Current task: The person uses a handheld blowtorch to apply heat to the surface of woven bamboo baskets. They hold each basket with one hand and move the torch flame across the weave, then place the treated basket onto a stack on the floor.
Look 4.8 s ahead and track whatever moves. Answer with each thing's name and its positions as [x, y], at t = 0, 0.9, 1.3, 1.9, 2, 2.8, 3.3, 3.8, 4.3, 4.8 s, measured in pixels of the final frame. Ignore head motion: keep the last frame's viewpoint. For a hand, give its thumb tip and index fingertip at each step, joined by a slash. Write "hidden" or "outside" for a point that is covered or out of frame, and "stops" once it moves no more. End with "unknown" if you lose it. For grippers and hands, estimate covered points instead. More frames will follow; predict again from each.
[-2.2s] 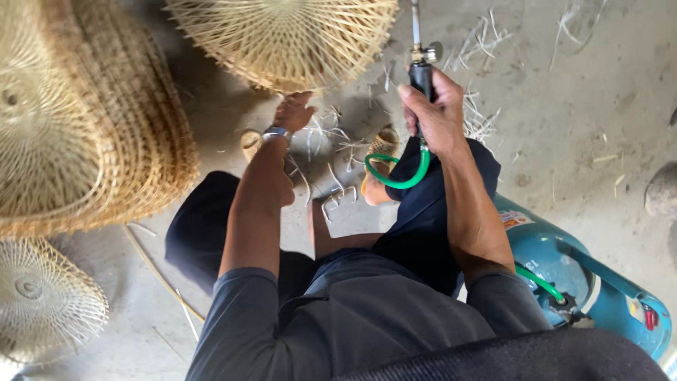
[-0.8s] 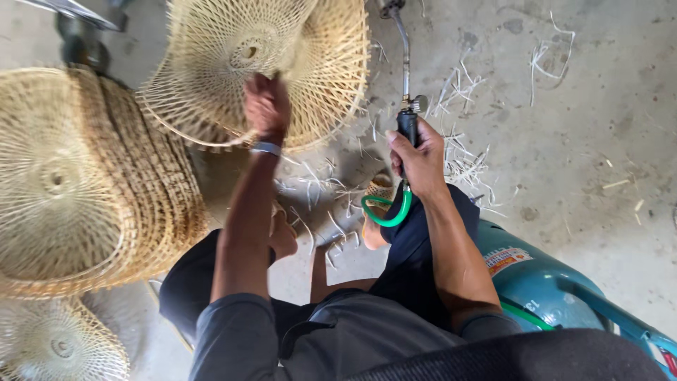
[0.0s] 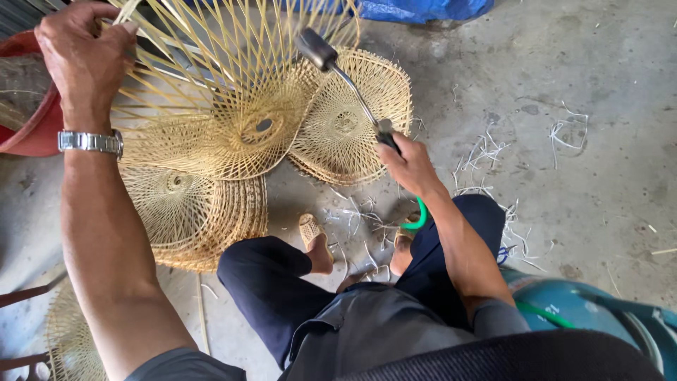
gas blowtorch with green hose: [383, 130] [402, 120] [400, 123] [417, 114] [416, 110] [394, 92] [386, 53] [351, 134] [408, 53] [399, 123]
woven bamboo basket: [249, 106] [208, 143] [214, 128] [211, 105] [212, 98] [202, 75] [195, 73] [185, 68] [180, 76] [182, 74]
left hand: [125, 34]/[126, 20] [57, 63]/[64, 66] [20, 78]/[20, 71] outside outside outside outside outside outside outside
right hand: [382, 147]/[385, 153] [392, 138]/[396, 143] [393, 139]/[397, 152] [408, 129]/[414, 144] [407, 127]/[412, 140] [386, 113]/[394, 116] [374, 76]/[390, 84] [355, 155]/[357, 148] [399, 74]/[404, 86] [397, 146]/[398, 147]

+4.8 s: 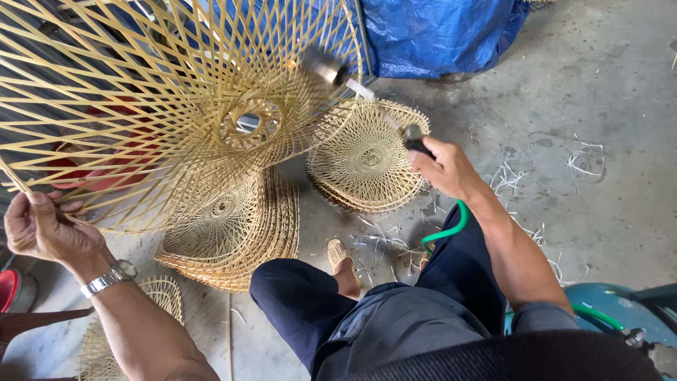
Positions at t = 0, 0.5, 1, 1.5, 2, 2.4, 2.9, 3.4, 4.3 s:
gas blowtorch with green hose: [413, 140] [421, 130] [390, 165] [379, 162] [375, 157] [359, 157] [353, 162] [324, 169] [347, 166]
woven bamboo basket: [231, 108] [225, 107] [232, 93] [237, 87] [240, 85] [256, 83] [275, 86] [287, 92] [276, 93]
left hand: [36, 197]/[32, 195] [36, 200]/[33, 199] [49, 179]/[46, 179] [54, 178]/[53, 177] [63, 170]/[62, 168] [124, 145]/[121, 143] [165, 141]/[153, 138] [196, 132]/[189, 130] [159, 149]/[154, 146]
right hand: [412, 159]/[413, 161] [417, 148]/[420, 155] [389, 184]/[390, 185] [376, 181]/[376, 182] [372, 175]/[370, 172] [355, 179]/[356, 175] [350, 180]/[349, 178] [325, 190]/[325, 171] [347, 182]/[345, 177]

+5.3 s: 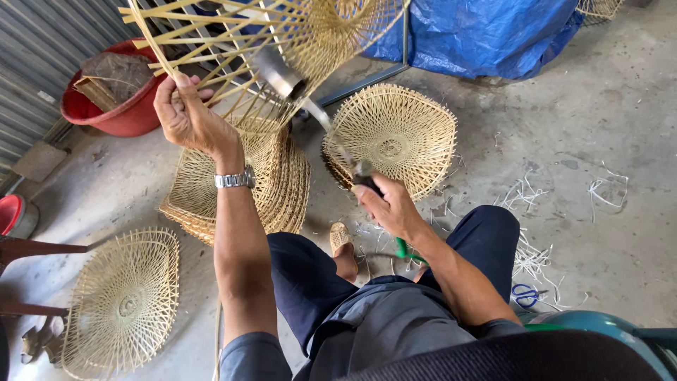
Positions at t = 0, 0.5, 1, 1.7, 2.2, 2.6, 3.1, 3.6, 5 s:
gas blowtorch with green hose: [362, 173] [360, 186] [381, 157] [385, 153] [387, 151] [391, 147] [377, 159] [392, 155] [403, 161]
woven bamboo basket: [294, 37] [248, 54] [219, 49] [222, 36] [226, 30] [235, 26] [244, 34] [247, 30] [255, 41]
left hand: [178, 81]/[175, 76] [135, 55]/[133, 49] [82, 52]/[88, 48] [80, 56]/[86, 51] [71, 63]/[77, 61] [69, 84]/[76, 84] [66, 92]/[75, 95] [47, 103]/[56, 109] [73, 116]/[78, 120]
right hand: [359, 192]/[360, 195] [358, 203]/[362, 210] [375, 174]/[375, 178] [384, 166]/[385, 167] [382, 168]/[382, 169] [386, 164]/[388, 169] [375, 175]/[378, 178] [385, 168]/[387, 175] [398, 175]/[400, 180]

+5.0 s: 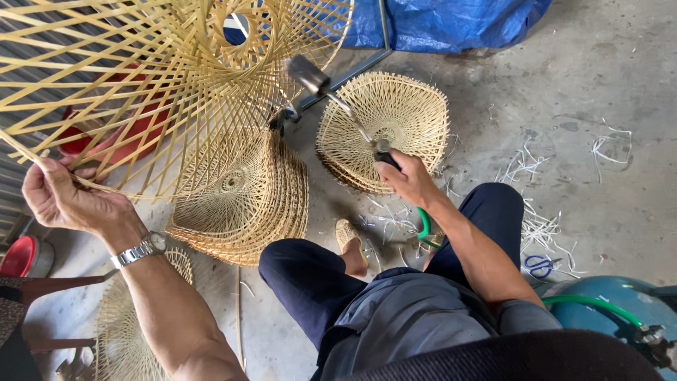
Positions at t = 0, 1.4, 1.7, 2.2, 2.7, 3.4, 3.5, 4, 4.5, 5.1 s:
gas blowtorch with green hose: [382, 149] [395, 154] [425, 159] [425, 152] [422, 131] [427, 107] [420, 96] [385, 109] [430, 55] [435, 138]
woven bamboo basket: [212, 53] [207, 70] [199, 75] [200, 87] [220, 102] [238, 104] [245, 104] [267, 105] [283, 136] [309, 180]
left hand: [40, 159]/[46, 163] [2, 160]/[7, 162] outside outside outside/[4, 181] [40, 159]/[30, 155] [56, 152]/[53, 157] [108, 123]/[106, 121] [169, 120]/[167, 120] [243, 131]/[237, 128]
right hand: [379, 165]/[382, 169] [392, 170]/[394, 179] [419, 172]/[419, 185] [419, 168]/[422, 182] [418, 146]/[420, 160] [421, 124]/[423, 137] [415, 114]/[417, 128] [385, 132]/[384, 130] [416, 77]/[427, 75] [427, 161]/[433, 159]

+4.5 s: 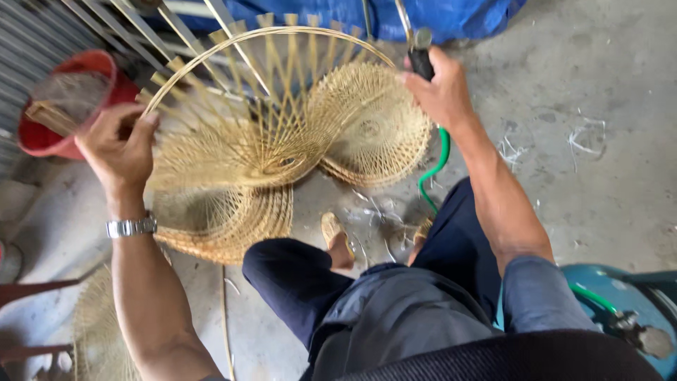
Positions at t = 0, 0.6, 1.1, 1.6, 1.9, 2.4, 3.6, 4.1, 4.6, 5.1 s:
gas blowtorch with green hose: [418, 50] [423, 133] [409, 154] [387, 169] [375, 176] [473, 147] [458, 154] [397, 130] [359, 108] [357, 60]
woven bamboo basket: [270, 132] [297, 177] [333, 182] [314, 205] [306, 198] [303, 171] [253, 105] [243, 51] [260, 71] [274, 92]
left hand: [149, 116]/[147, 116] [228, 128]/[221, 124] [247, 140]/[237, 129] [356, 190]/[346, 184] [346, 186]/[336, 187] [273, 125]/[263, 124] [108, 59]/[113, 56] [22, 75]/[21, 63] [58, 73]/[62, 70] [97, 85]/[96, 73]
right hand: [404, 72]/[414, 70] [415, 157]/[421, 154] [399, 182]/[405, 170] [385, 193]/[390, 174] [375, 198]/[384, 186] [454, 164]/[461, 153] [448, 164]/[446, 158] [391, 145]/[393, 157] [355, 124]/[361, 135] [350, 79]/[353, 89]

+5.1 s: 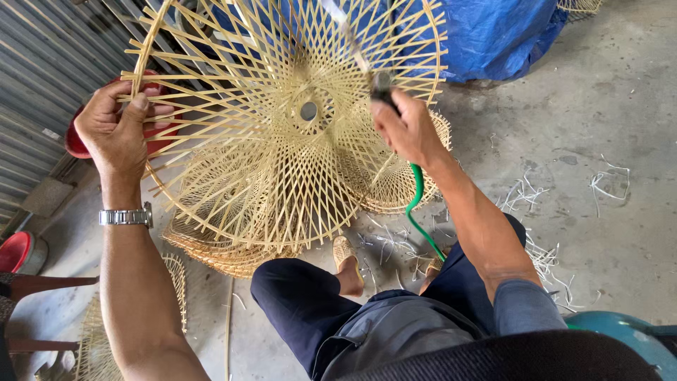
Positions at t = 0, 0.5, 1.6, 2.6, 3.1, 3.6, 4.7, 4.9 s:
gas blowtorch with green hose: [381, 87] [431, 145] [348, 162] [373, 197] [396, 182] [411, 155] [432, 121] [426, 113]
woven bamboo basket: [299, 111] [287, 105] [299, 114] [252, 117] [235, 119] [248, 101] [261, 88] [265, 93]
left hand: [141, 96]/[142, 85] [112, 92]/[113, 87] [153, 85]/[155, 70] unknown
right hand: [373, 104]/[375, 113] [423, 158]/[422, 168] [349, 178]/[352, 183] [370, 214]/[375, 222] [389, 193]/[394, 206] [402, 163]/[403, 176] [422, 131]/[423, 145] [417, 123]/[419, 137]

